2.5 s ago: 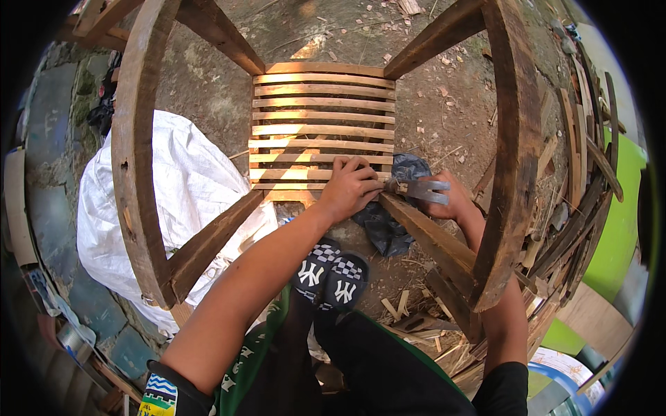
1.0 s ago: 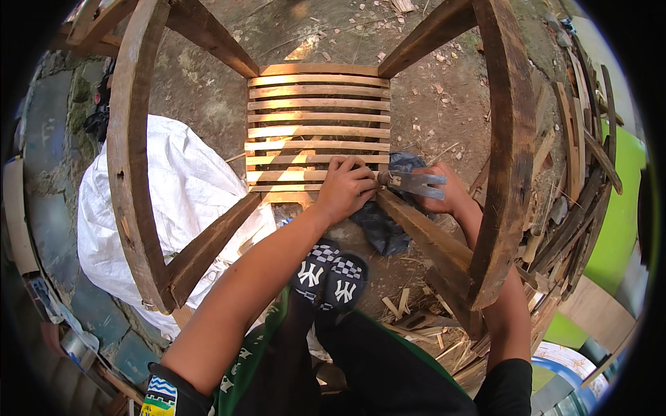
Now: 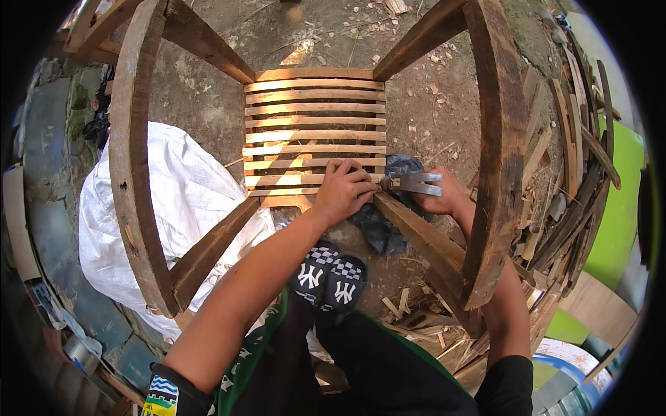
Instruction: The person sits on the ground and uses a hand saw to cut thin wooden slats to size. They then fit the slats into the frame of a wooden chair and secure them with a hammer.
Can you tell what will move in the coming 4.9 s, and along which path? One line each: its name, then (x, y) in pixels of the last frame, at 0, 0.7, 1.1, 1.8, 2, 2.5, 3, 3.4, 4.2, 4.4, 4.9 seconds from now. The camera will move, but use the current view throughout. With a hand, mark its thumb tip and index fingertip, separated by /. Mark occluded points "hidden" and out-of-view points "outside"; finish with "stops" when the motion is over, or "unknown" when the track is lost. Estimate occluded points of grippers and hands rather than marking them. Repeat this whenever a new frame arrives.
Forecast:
steel claw hammer: (409, 182) (407, 185) (414, 178) (406, 183) (405, 185) (410, 181) (422, 173) (407, 186) (416, 191) (417, 184) (410, 190)
left hand: (372, 193)/(375, 187) (370, 192)/(372, 186) (368, 192)/(373, 178) (367, 191)/(372, 181) (367, 191)/(372, 181) (367, 190)/(373, 181) (366, 191)/(371, 182) (365, 194)/(371, 184) (345, 194)/(348, 189) stops
right hand: (415, 193)/(413, 192) (408, 199)/(404, 188) (409, 196)/(403, 184) (407, 195)/(401, 185) (406, 194)/(401, 182) (408, 195)/(403, 183) (408, 193)/(404, 180) (407, 198)/(405, 190) (418, 200)/(418, 194) (412, 191)/(417, 187) (405, 196)/(412, 184)

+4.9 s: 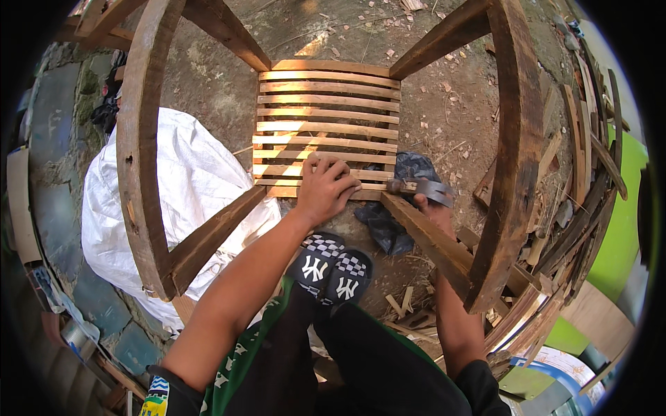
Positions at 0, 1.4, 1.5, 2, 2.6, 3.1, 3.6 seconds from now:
right hand: (414, 194)/(421, 182) (409, 196)/(420, 180) (410, 195)/(420, 180) (398, 205)/(418, 182) (408, 192)/(416, 177) (403, 204)/(422, 182) (407, 204)/(424, 177)

